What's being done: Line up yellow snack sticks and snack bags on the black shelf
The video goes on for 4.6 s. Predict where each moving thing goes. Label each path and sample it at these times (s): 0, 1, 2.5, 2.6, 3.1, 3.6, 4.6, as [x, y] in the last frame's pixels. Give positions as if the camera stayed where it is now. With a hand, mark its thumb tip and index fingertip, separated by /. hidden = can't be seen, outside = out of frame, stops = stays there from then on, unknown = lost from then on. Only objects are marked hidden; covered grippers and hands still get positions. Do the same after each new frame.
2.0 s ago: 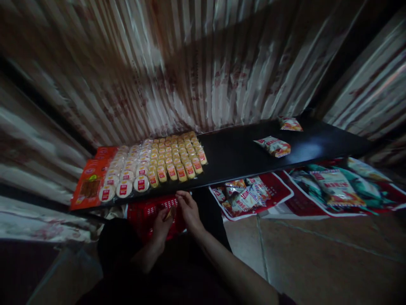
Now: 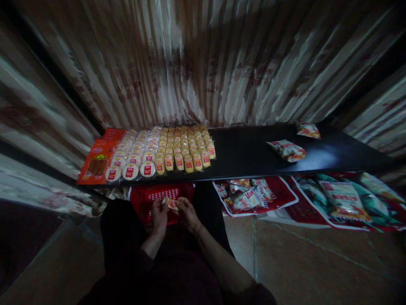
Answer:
yellow wrapped snack stick: [171, 204] [189, 192] [228, 161] [228, 159] [224, 153] [222, 152] [219, 150]
left hand: [166, 201]/[161, 198] [182, 195]/[180, 191] [220, 175]/[221, 165] [221, 174]/[221, 164] [220, 173]/[225, 162] [218, 172]/[224, 162] [213, 171]/[217, 158]
right hand: [177, 203]/[179, 201] [192, 197]/[191, 191] [225, 169]/[224, 165] [226, 166]/[224, 163] [224, 160]/[222, 159] [221, 158]/[220, 157] [220, 156]/[218, 154]

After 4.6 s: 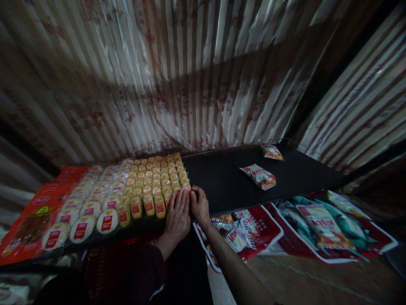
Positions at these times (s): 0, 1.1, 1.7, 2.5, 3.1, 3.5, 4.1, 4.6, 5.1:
left hand: [187, 211]/[190, 195] [192, 212]/[190, 196] [192, 212]/[191, 196] [192, 211]/[191, 195] [192, 211]/[191, 195] [192, 211]/[191, 194] [192, 210]/[190, 195] [176, 227]/[180, 213] [159, 235]/[164, 219]
right hand: [193, 191]/[191, 188] [191, 179]/[188, 174] [189, 171]/[184, 167] [187, 156]/[180, 157] [184, 151]/[178, 154] [183, 152]/[177, 154] [208, 174]/[202, 170] [186, 237]/[182, 224] [175, 219]/[182, 202]

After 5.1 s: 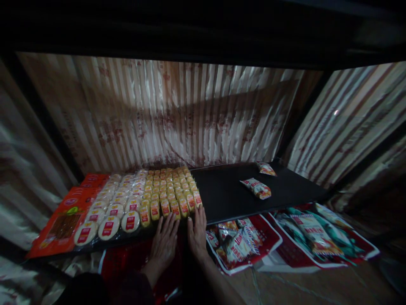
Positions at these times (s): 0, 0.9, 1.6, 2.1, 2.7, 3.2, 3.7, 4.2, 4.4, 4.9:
left hand: [176, 235]/[180, 221] [177, 230]/[179, 215] [157, 234]/[159, 217] [152, 232]/[152, 215] [156, 237]/[155, 221] [147, 279]/[155, 266] [157, 230]/[156, 213] [156, 227]/[158, 212] [157, 227]/[159, 212] [160, 228]/[162, 213]
right hand: [190, 220]/[195, 207] [182, 208]/[190, 198] [169, 232]/[167, 216] [162, 231]/[161, 215] [161, 237]/[158, 222] [161, 279]/[155, 267] [182, 215]/[184, 201] [182, 207]/[187, 195] stops

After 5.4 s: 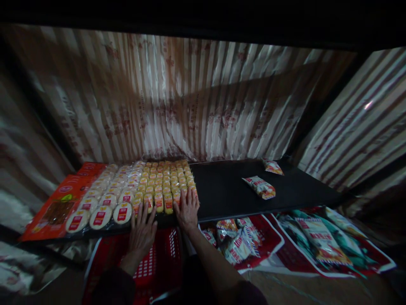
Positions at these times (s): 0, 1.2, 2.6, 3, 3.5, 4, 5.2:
left hand: [153, 223]/[155, 208] [161, 212]/[162, 199] [163, 212]/[162, 198] unknown
right hand: [175, 203]/[182, 190] [184, 197]/[193, 188] [185, 193]/[195, 183] [181, 197]/[192, 184] stops

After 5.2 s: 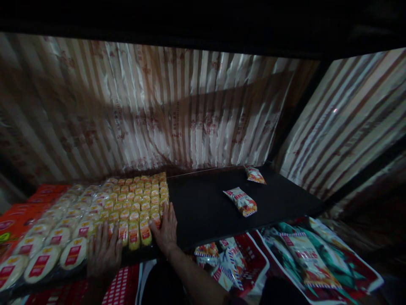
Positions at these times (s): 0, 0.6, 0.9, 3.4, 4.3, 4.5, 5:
white and orange snack bag: [206, 252] [206, 252] [206, 252] [206, 252] [198, 260] [204, 256] [214, 276]
red basket of small snack bags: [225, 267] [225, 267] [225, 267] [210, 283] [209, 279] stops
right hand: [153, 222]/[165, 205] [176, 235]/[180, 217] [222, 269]/[217, 268] unknown

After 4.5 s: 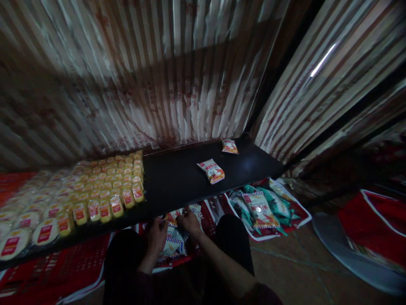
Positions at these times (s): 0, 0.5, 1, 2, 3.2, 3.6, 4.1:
white and orange snack bag: [174, 218] [180, 234] [192, 245] [167, 240] [169, 235] [172, 221] [158, 220]
left hand: [165, 222]/[165, 223] [175, 232]/[173, 226] [183, 239]/[183, 234] [164, 212]/[162, 216] [160, 205]/[163, 208] [171, 208]/[170, 207] [162, 207]/[162, 208]
right hand: [179, 217]/[180, 214] [184, 236]/[184, 226] [194, 246]/[194, 233] [182, 229]/[178, 216] [182, 231]/[183, 220] [185, 219]/[185, 211] [177, 220]/[177, 213]

